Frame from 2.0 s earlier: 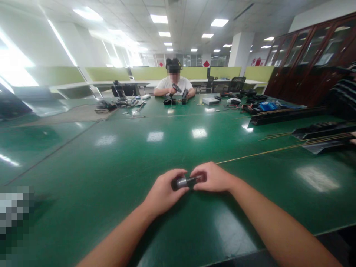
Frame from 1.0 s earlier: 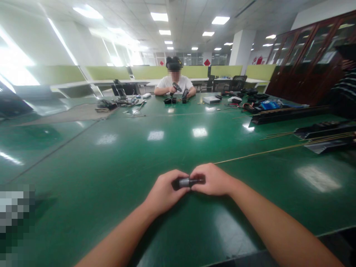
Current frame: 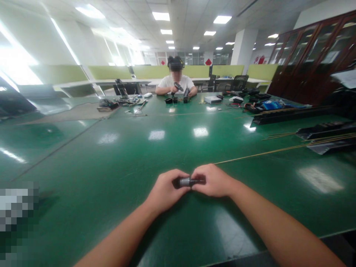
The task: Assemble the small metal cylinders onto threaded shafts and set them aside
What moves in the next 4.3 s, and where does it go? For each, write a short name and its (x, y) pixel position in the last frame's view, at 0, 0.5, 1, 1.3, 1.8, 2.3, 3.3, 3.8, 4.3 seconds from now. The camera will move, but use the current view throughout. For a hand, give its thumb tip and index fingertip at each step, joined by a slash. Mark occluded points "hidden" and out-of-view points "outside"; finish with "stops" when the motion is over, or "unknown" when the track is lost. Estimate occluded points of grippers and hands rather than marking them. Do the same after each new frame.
right hand: (195, 188)/(193, 185) (195, 188)/(193, 184) (195, 188)/(194, 185) (195, 187)/(194, 184) (195, 187)/(195, 184) (195, 185)/(195, 183) (197, 183)/(197, 181) stops

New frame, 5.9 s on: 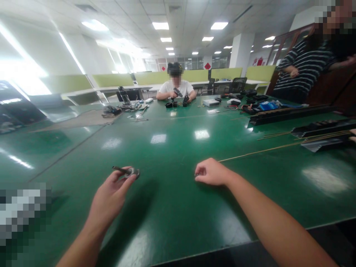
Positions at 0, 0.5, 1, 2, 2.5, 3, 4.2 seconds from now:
small metal cylinder with threaded shaft: (129, 172) (103, 193) (55, 232) hidden hidden (122, 185) (181, 177)
right hand: (197, 180)/(196, 177) (196, 181)/(195, 178) (190, 187)/(191, 186) (190, 187)/(189, 184) (191, 188)/(190, 185) (192, 185)/(192, 183) (192, 188)/(191, 180)

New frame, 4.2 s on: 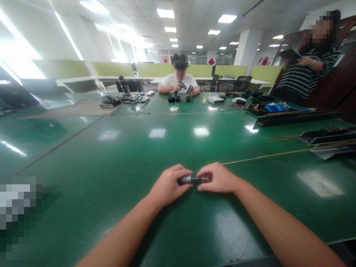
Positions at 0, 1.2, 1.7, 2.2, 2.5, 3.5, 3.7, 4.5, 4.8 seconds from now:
right hand: (199, 191)/(196, 182) (199, 186)/(195, 180) (198, 186)/(194, 179) (198, 185)/(195, 180) stops

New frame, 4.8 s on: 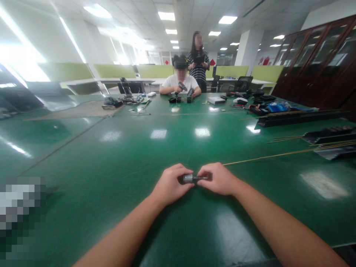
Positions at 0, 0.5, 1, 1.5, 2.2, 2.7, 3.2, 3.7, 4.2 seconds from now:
left hand: (192, 183)/(194, 177) (192, 183)/(194, 176) (191, 183)/(194, 175) (191, 183)/(193, 175) (190, 182)/(192, 174) (189, 181)/(191, 173) stops

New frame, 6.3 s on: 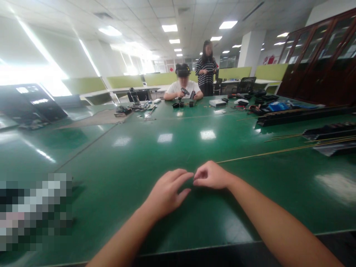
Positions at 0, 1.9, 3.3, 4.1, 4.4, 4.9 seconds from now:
right hand: (194, 186)/(195, 184) (195, 191)/(194, 186) (198, 178)/(194, 172) (198, 177)/(194, 172) (197, 178)/(194, 175) (197, 178)/(195, 176)

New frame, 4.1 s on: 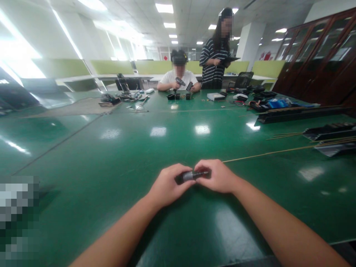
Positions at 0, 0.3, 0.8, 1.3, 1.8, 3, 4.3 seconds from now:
left hand: (194, 181)/(194, 174) (194, 182)/(194, 174) (194, 182)/(194, 175) (194, 182)/(193, 174) (194, 182)/(193, 174) (191, 180)/(191, 172) (188, 177)/(188, 169)

